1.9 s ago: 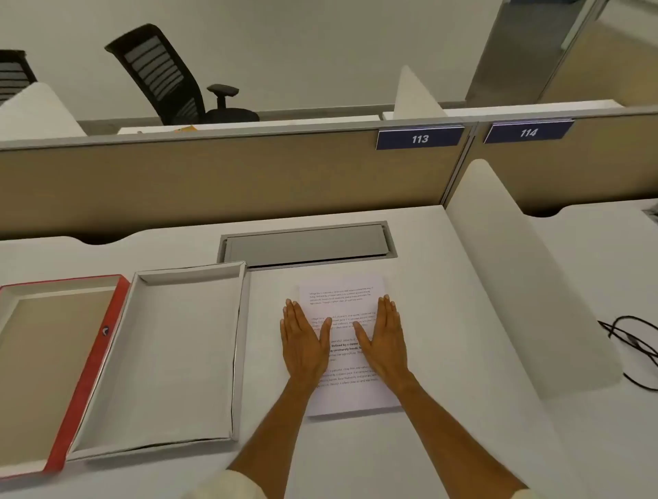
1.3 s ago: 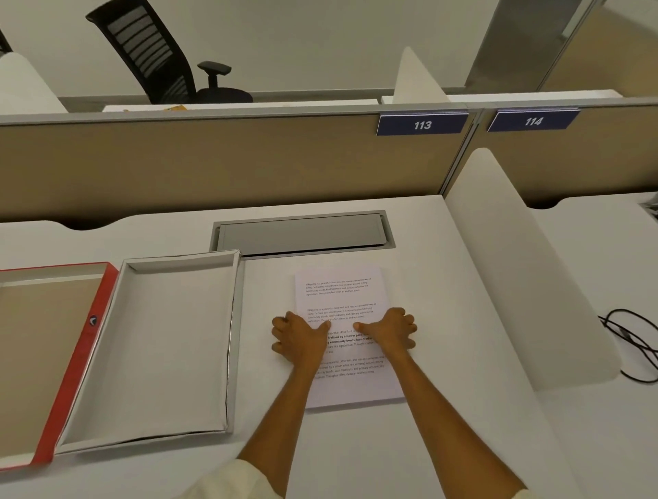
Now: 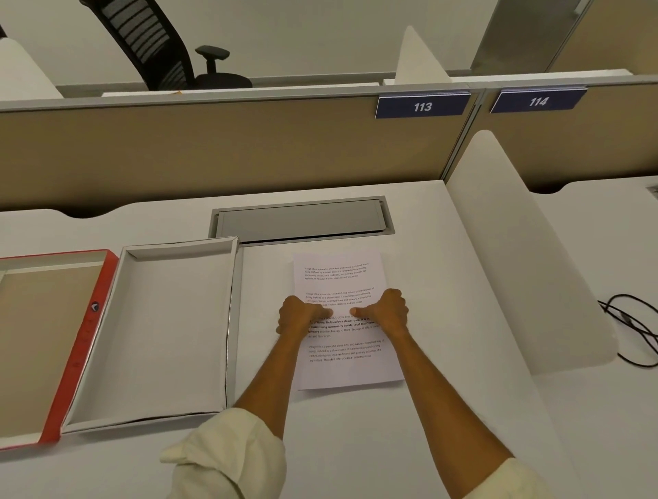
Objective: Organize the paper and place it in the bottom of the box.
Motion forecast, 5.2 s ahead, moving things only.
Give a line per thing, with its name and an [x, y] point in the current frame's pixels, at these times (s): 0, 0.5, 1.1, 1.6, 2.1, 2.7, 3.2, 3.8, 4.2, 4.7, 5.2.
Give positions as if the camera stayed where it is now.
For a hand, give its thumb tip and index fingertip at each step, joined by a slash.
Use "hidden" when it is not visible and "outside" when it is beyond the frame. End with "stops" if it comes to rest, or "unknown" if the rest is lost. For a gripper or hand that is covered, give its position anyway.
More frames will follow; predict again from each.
stack of printed white paper: [343, 316] [341, 314] [352, 278] [360, 283] [360, 292] [358, 290] [353, 282] [311, 307] [252, 313] [176, 318] [151, 320]
left hand: [332, 312]/[308, 308] [335, 311]/[311, 307] [325, 280]/[304, 272] [328, 295]/[310, 283] [339, 303]/[304, 277] [336, 297]/[305, 273] [336, 277]/[307, 265] [293, 289]/[270, 282] [237, 298]/[216, 292] [165, 304]/[149, 300] [140, 309]/[126, 303]
right hand: [349, 310]/[382, 300] [347, 308]/[385, 298] [376, 270]/[399, 264] [382, 288]/[408, 276] [374, 296]/[410, 276] [367, 296]/[408, 275] [366, 276]/[402, 268] [325, 293]/[361, 283] [266, 299]/[304, 287] [194, 304]/[232, 290] [169, 309]/[207, 294]

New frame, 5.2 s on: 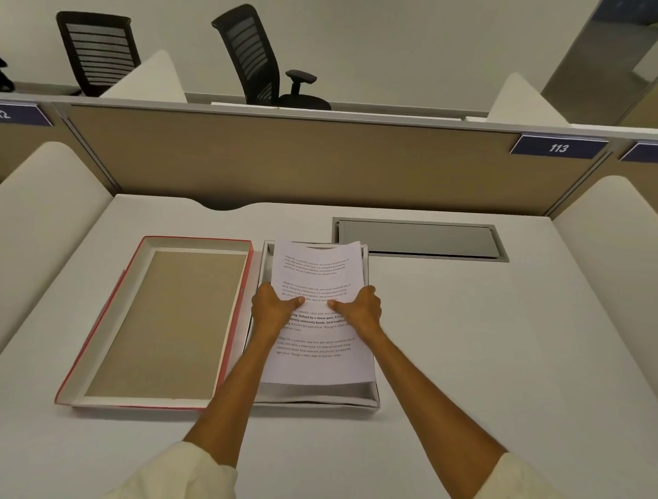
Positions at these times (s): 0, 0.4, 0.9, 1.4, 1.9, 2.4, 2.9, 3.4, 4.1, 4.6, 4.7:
left hand: [303, 299]/[285, 292] [298, 302]/[280, 294] [299, 307]/[282, 300] [297, 306]/[281, 299] [298, 309]/[278, 298] [294, 314]/[275, 306] [298, 310]/[280, 291] [322, 364]/[319, 359] [313, 347]/[310, 352] stops
right hand: [329, 302]/[356, 294] [332, 308]/[348, 299] [345, 308]/[344, 309] [350, 315]/[345, 318] [345, 321]/[348, 309] [346, 321]/[351, 315] [346, 319]/[348, 316] [328, 262]/[327, 248] [321, 257]/[314, 257] stops

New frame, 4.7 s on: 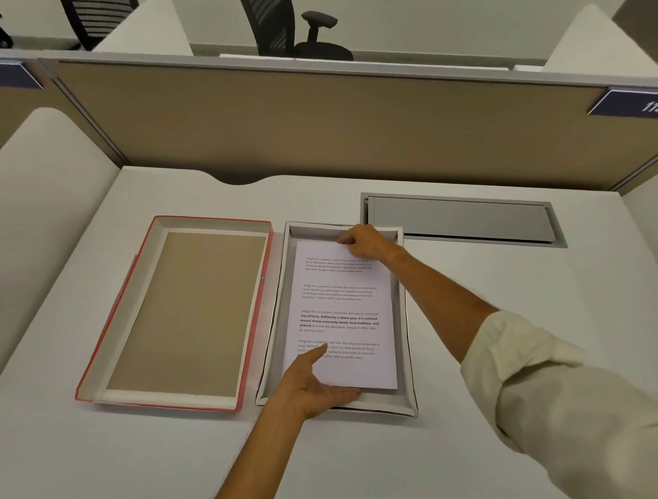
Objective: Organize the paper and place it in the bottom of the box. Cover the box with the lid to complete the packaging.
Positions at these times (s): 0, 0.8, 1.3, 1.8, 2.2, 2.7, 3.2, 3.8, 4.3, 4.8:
red box lid: [188, 308] [188, 308] [188, 308] [178, 311] [159, 309] [170, 322] [195, 312] [276, 305] [338, 321] [346, 318]
left hand: [341, 348]/[339, 354] [219, 308]/[208, 288] [131, 317]/[111, 297] [107, 309]/[102, 310] [87, 292]/[63, 277] [143, 271]/[90, 252] [180, 264]/[148, 242] [218, 287]/[244, 297] [271, 302]/[268, 286] [281, 298]/[271, 278]
right hand: [351, 245]/[341, 245] [294, 268]/[299, 245] [239, 322]/[257, 295] [247, 337]/[248, 315] [230, 333]/[234, 314] [122, 252]/[133, 268] [182, 251]/[196, 241] [353, 255]/[334, 257] [413, 296]/[420, 279] [414, 297]/[420, 281]

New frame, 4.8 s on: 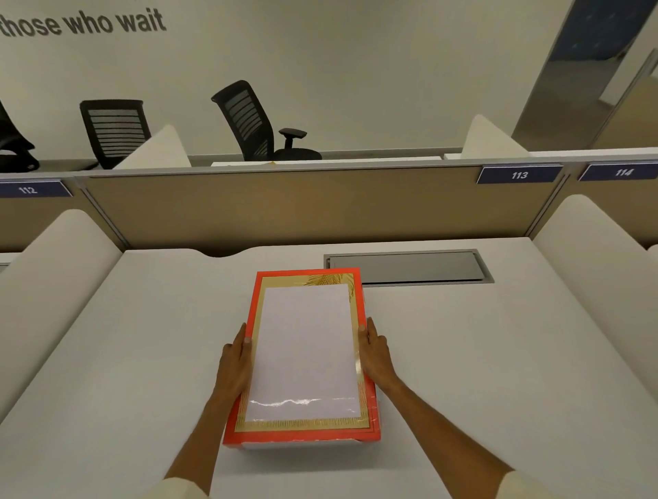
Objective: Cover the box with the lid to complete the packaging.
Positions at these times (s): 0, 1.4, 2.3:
left hand: [249, 335]/[243, 323] [285, 343]/[270, 320] [286, 342]/[272, 321]
right hand: [361, 326]/[368, 316] [322, 350]/[342, 319] [327, 348]/[346, 318]

